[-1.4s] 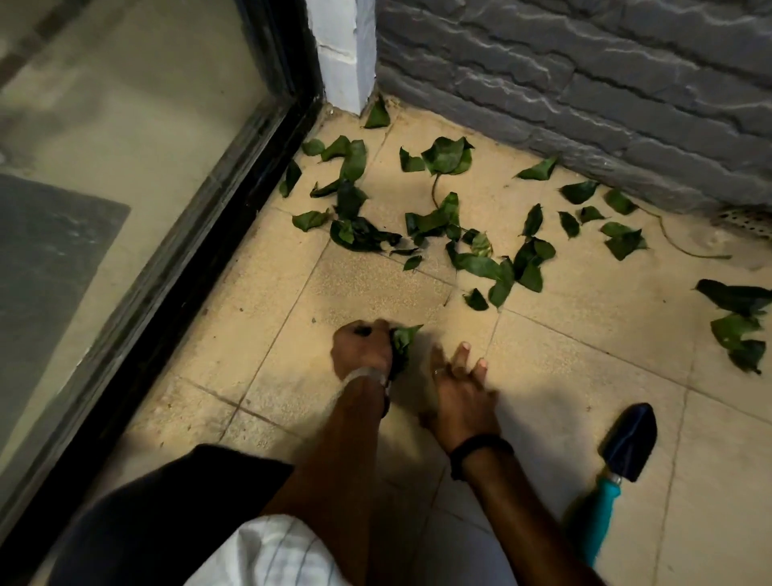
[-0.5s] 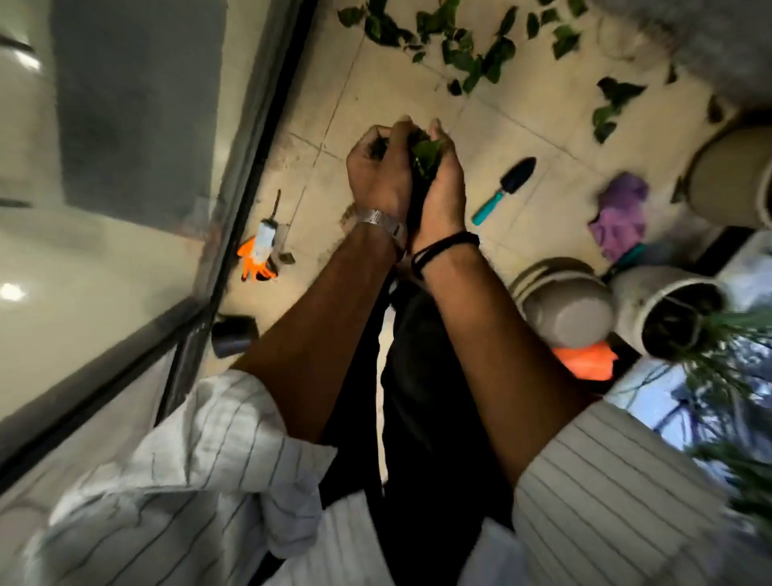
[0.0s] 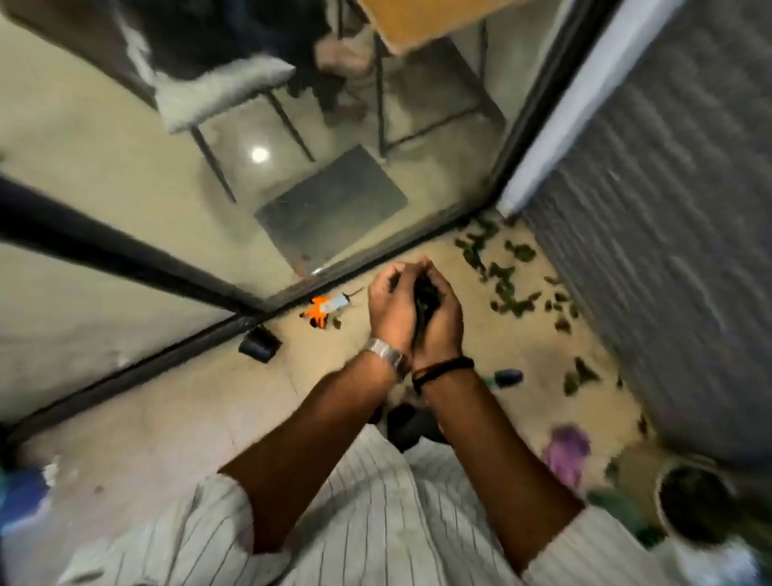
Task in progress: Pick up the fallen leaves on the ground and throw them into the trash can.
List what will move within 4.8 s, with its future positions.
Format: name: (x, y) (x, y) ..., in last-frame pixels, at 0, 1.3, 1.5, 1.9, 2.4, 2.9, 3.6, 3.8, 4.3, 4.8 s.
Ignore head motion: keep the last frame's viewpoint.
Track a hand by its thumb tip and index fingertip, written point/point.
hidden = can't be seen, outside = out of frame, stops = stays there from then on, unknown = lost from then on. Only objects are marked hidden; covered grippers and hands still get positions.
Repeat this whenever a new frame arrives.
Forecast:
bunch of green leaves: (423, 297) outside outside outside outside outside outside hidden hidden hidden
left hand: (421, 263)/(422, 281) outside outside outside outside outside outside outside (86, 512)/(118, 510) outside
right hand: (420, 266)/(414, 260) outside outside outside outside outside outside outside (17, 504)/(4, 501) outside

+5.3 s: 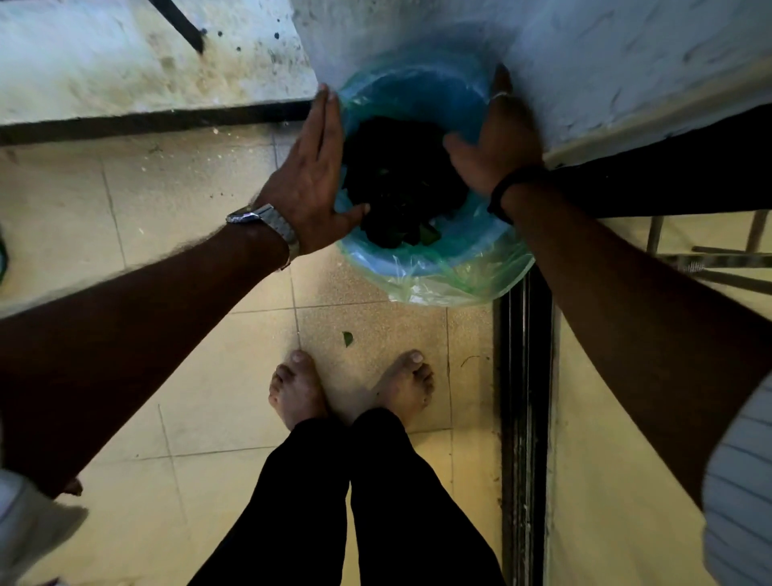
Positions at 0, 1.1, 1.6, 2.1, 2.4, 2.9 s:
left hand: (365, 206)/(323, 102) (342, 476)/(300, 290) unknown
right hand: (452, 127)/(508, 71) (363, 470)/(422, 340) unknown

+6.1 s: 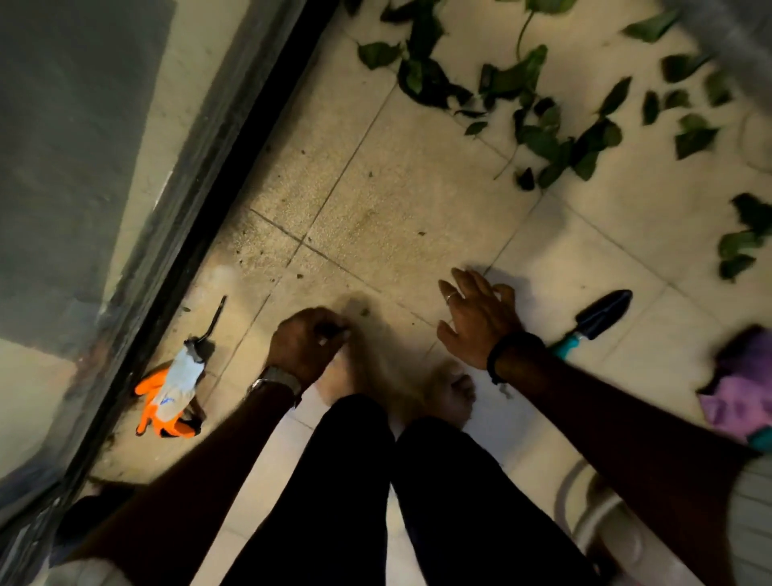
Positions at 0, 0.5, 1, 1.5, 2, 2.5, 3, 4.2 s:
handful of green leaves and stems: (327, 329) (464, 54) (521, 168) (494, 168) (470, 168) (476, 181) hidden (482, 194)
left hand: (338, 338)/(334, 331) (507, 46)/(496, 65) (514, 137)/(538, 135) (513, 150)/(531, 142) (477, 165)/(483, 165) (491, 165)/(491, 176) (450, 146)/(469, 191) (485, 158)/(474, 179)

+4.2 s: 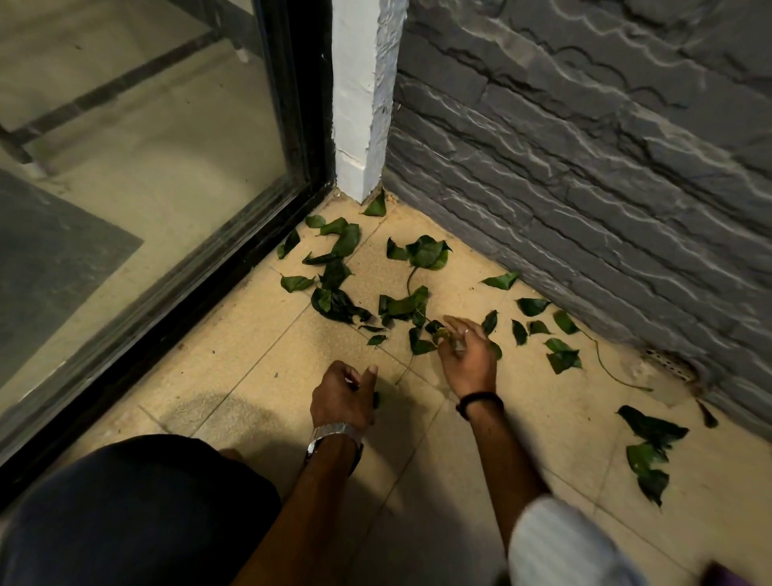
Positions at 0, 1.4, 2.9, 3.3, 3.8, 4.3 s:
handful of green leaves and stems: (372, 396) (381, 400) (354, 381) (325, 368) (318, 385) (326, 387)
left hand: (372, 363)/(364, 382) (356, 358)/(370, 375) (331, 344)/(355, 373) (313, 357)/(334, 365) (289, 356)/(320, 370) (297, 361)/(328, 377)
right hand: (443, 345)/(442, 324) (377, 400)/(370, 379) (378, 369)/(375, 355) (332, 376)/(312, 364) (300, 301)/(284, 289) (342, 376)/(328, 365)

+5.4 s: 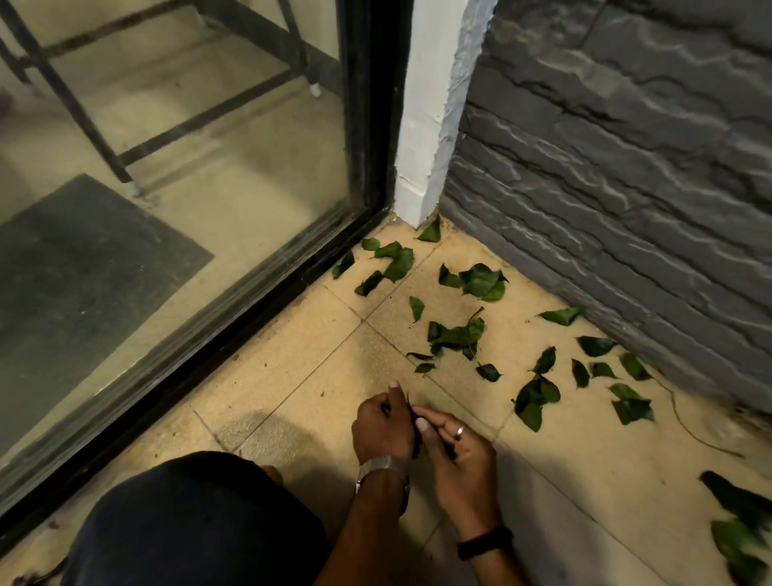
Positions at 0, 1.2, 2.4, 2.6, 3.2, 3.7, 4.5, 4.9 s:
handful of green leaves and stems: (411, 425) (449, 440) (410, 423) (408, 426) (427, 441) (414, 431) (395, 429) (410, 431)
left hand: (393, 375)/(412, 415) (458, 387)/(467, 427) (387, 377)/(411, 411) (386, 381)/(412, 410) (406, 383)/(424, 415) (399, 384)/(418, 413) (378, 383)/(394, 405) (402, 378)/(421, 406)
right hand: (420, 427)/(413, 410) (500, 462)/(501, 451) (430, 355)/(418, 356) (455, 351)/(450, 335) (441, 449)/(430, 431) (440, 428)/(436, 416) (441, 339)/(432, 332) (419, 426)/(409, 399)

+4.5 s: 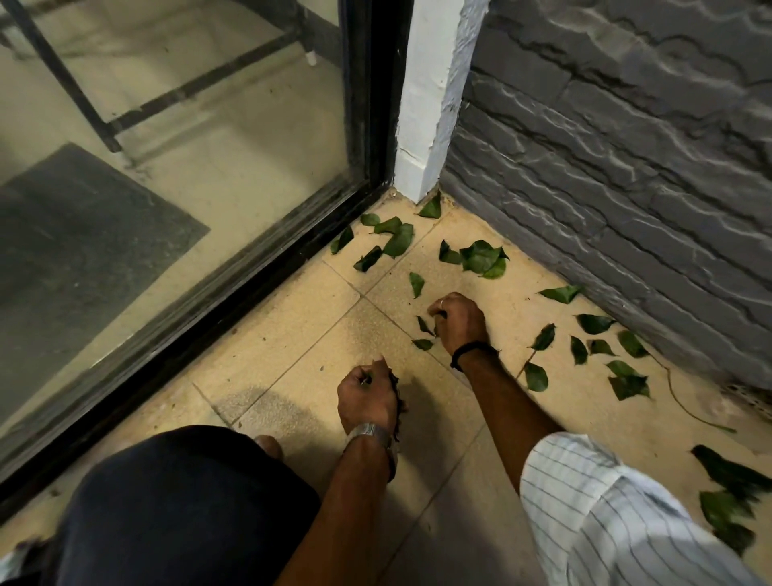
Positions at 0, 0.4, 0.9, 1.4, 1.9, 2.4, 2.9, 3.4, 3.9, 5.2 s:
handful of green leaves and stems: (394, 401) (410, 403) (406, 404) (408, 407) (378, 411) (398, 409) (396, 407) (397, 408) (360, 387) (458, 332)
left hand: (377, 356)/(393, 378) (402, 352)/(420, 379) (393, 360)/(408, 383) (393, 359)/(409, 387) (346, 369)/(365, 376) (370, 353)/(389, 375) (377, 360)/(396, 386) (379, 359)/(398, 379) (337, 353)/(358, 378) (458, 284)/(465, 319)
right hand: (440, 315)/(432, 308) (418, 397)/(409, 372) (484, 328)/(475, 314) (428, 423)/(411, 402) (395, 365)/(384, 355) (400, 421)/(379, 383) (452, 371)/(447, 353) (486, 373)/(472, 360) (358, 391)/(344, 347) (470, 333)/(449, 305)

